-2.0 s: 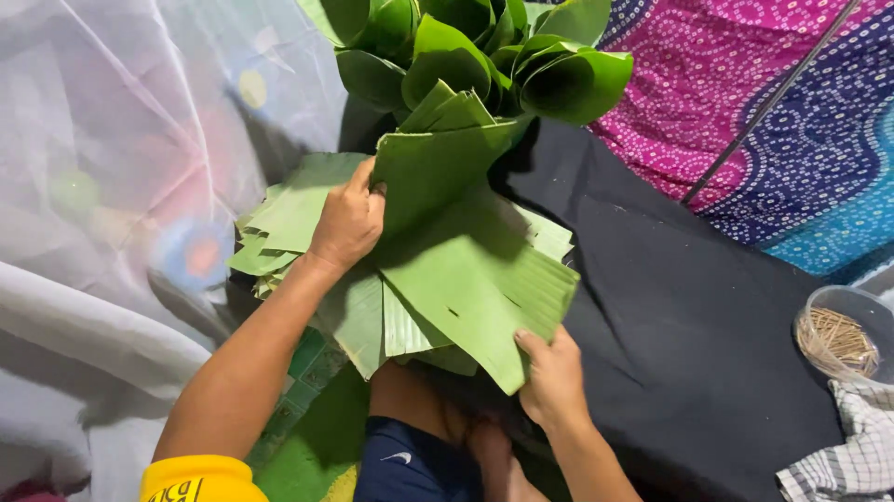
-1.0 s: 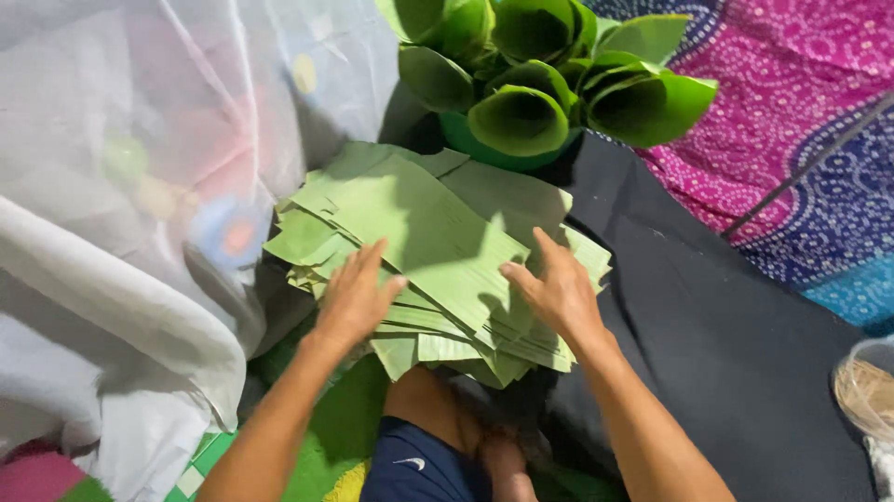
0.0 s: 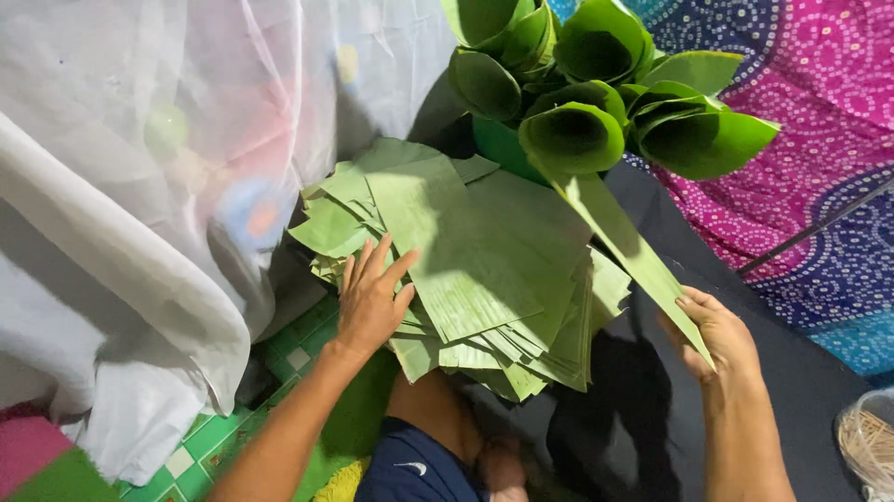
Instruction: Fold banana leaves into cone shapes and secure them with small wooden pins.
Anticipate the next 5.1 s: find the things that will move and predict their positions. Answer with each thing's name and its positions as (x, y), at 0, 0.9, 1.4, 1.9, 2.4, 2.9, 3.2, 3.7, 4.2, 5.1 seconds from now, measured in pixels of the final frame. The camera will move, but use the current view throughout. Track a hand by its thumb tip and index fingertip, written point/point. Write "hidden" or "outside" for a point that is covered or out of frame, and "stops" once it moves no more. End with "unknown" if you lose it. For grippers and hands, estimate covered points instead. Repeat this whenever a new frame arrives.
banana leaf piece: (629, 251) (484, 254) (499, 307) (687, 395) (736, 478) (742, 484) (728, 490) (777, 488) (721, 463) outside
left hand: (412, 290)/(413, 252) (458, 282)/(428, 247) (425, 291)/(447, 249) (599, 352)/(613, 334) (733, 361)/(743, 345) (687, 450)/(696, 426) (672, 424)/(660, 392) (659, 404)/(656, 379) (642, 412)/(648, 394) (627, 494)/outside
right hand: (681, 299)/(674, 292) (517, 320)/(528, 292) (593, 318)/(585, 301) (784, 495)/(777, 467) outside outside outside outside/(753, 475) (782, 478)/(806, 451) outside

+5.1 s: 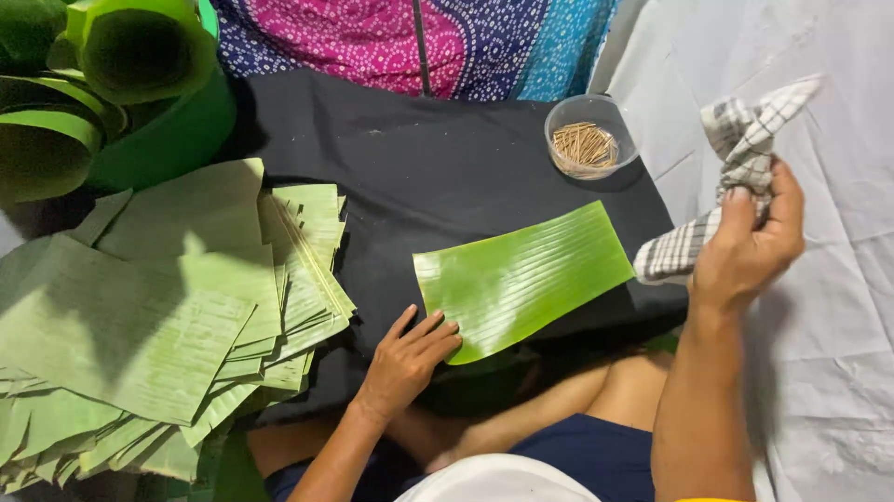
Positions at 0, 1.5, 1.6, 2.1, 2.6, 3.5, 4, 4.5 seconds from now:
banana leaf piece: (522, 282) (458, 252) (477, 249) (529, 250) (482, 276) (484, 262) (487, 268) (491, 254)
white checkered cloth: (733, 174) (618, 248) stops
left hand: (438, 350)/(456, 341) (442, 151)/(445, 133) (489, 155)/(498, 143) (453, 262)/(408, 218) (451, 281)/(452, 249) (495, 274)/(488, 246) (485, 251)/(485, 225) (487, 239)/(482, 212)
right hand: (740, 194)/(763, 157) (584, 245)/(551, 193) (524, 268)/(506, 227) (543, 257)/(534, 241) (532, 269)/(516, 251) (549, 265)/(540, 246) (545, 273)/(543, 243) (552, 241)/(548, 210)

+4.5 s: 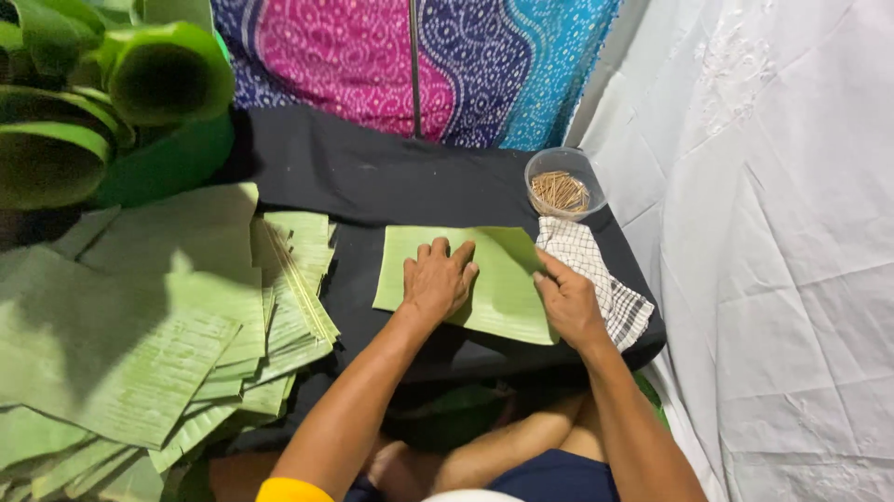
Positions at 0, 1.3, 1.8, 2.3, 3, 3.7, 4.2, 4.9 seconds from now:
banana leaf piece: (478, 283) (459, 293) (474, 292) (475, 305) (477, 307) (464, 320) (464, 274) (495, 273)
left hand: (475, 269)/(470, 242) (466, 261)/(489, 258) (464, 255)/(475, 251) (453, 276)/(457, 270) (451, 272)/(455, 267) (440, 296)/(463, 276) (454, 263)/(463, 254) (485, 315)/(463, 262)
right hand: (537, 273)/(533, 244) (512, 327)/(493, 306) (552, 309)/(537, 281) (526, 329)/(513, 314) (516, 291)/(511, 298) (518, 342)/(511, 336) (527, 323)/(515, 299) (499, 316)/(501, 271)

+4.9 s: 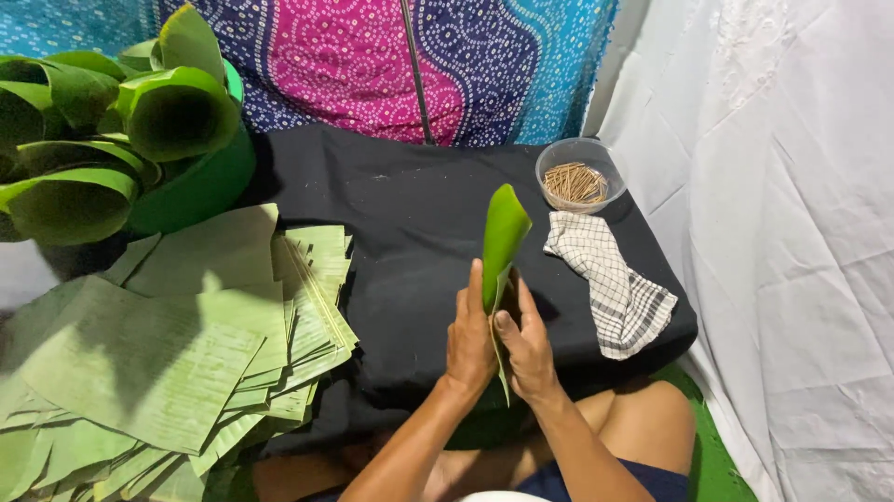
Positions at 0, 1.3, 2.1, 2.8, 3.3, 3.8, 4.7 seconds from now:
banana leaf piece: (501, 272) (455, 281) (470, 327) (470, 319) (474, 301) (468, 296) (462, 300)
left hand: (495, 314)/(470, 263) (471, 292)/(410, 264) (450, 293)/(444, 268) (462, 309)/(436, 225) (456, 313)/(443, 235) (465, 299)/(448, 234) (453, 301)/(421, 247)
right hand: (505, 313)/(507, 270) (521, 337)/(485, 294) (487, 345)/(467, 320) (472, 357)/(482, 297) (478, 347)/(473, 309) (472, 344)/(469, 293) (520, 290)/(501, 288)

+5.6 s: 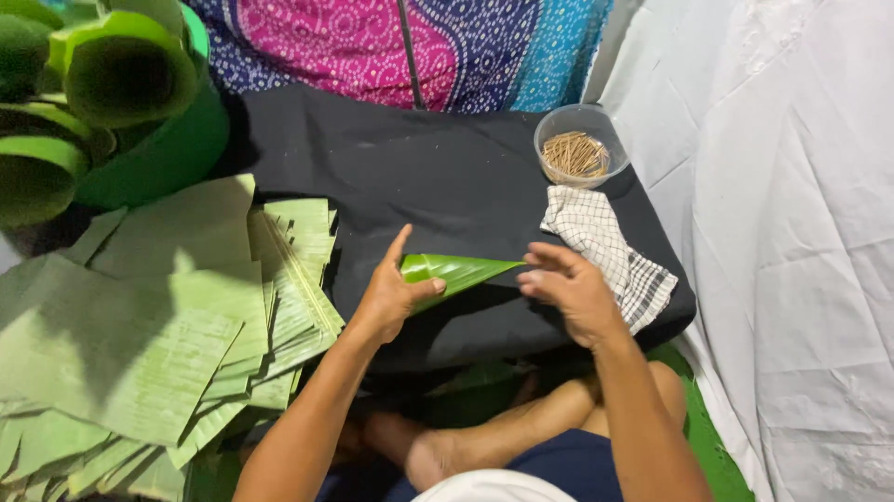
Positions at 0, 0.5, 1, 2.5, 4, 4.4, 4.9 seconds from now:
banana leaf piece: (450, 275) (478, 246) (514, 190) (495, 208) (480, 220) (477, 224) (462, 270)
small wooden pin: hidden hidden hidden hidden hidden (571, 176) (486, 277)
left hand: (444, 286)/(412, 227) (488, 262)/(453, 204) (523, 200)/(484, 150) (503, 219)/(463, 175) (490, 231)/(451, 186) (489, 233)/(453, 190) (470, 281)/(434, 238)
right hand: (530, 282)/(526, 251) (560, 252)/(554, 241) (583, 174)/(575, 178) (596, 167)/(581, 150) (588, 169)/(584, 155) (578, 166)/(582, 150) (495, 277)/(505, 265)

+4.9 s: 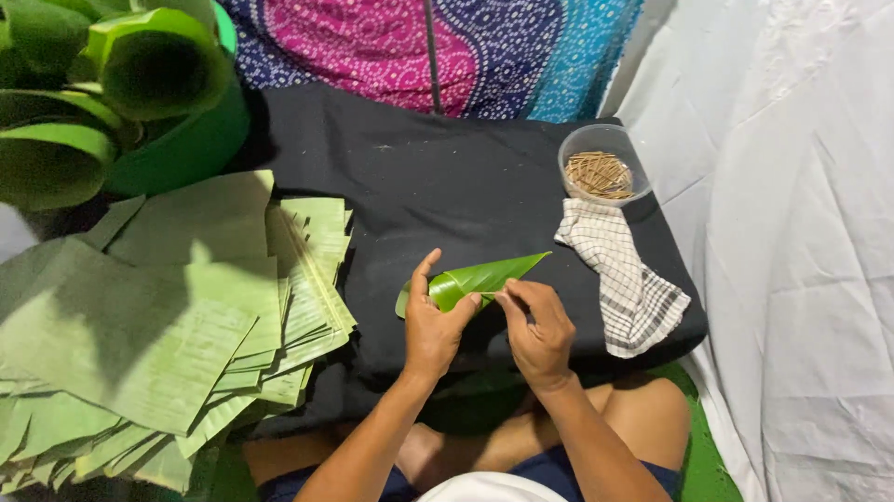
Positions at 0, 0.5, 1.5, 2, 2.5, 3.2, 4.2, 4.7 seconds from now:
banana leaf piece: (468, 283) (451, 292) (465, 297) (469, 303) (454, 292) (507, 358) (491, 318) (434, 306)
small wooden pin: (492, 293) (481, 308) (483, 319) (482, 323) (464, 290) hidden hidden hidden
left hand: (475, 295)/(442, 250) (465, 308)/(429, 266) (456, 305)/(426, 274) (467, 314)/(444, 289) (470, 326)/(465, 255) (507, 354)/(471, 294) (466, 324)/(442, 282) (414, 367)/(359, 292)
right hand: (501, 293)/(512, 283) (491, 316)/(489, 305) (490, 323)/(486, 321) (489, 329)/(484, 328) (490, 334)/(492, 294) (478, 348)/(501, 310) (515, 342)/(511, 307) (477, 314)/(454, 289)

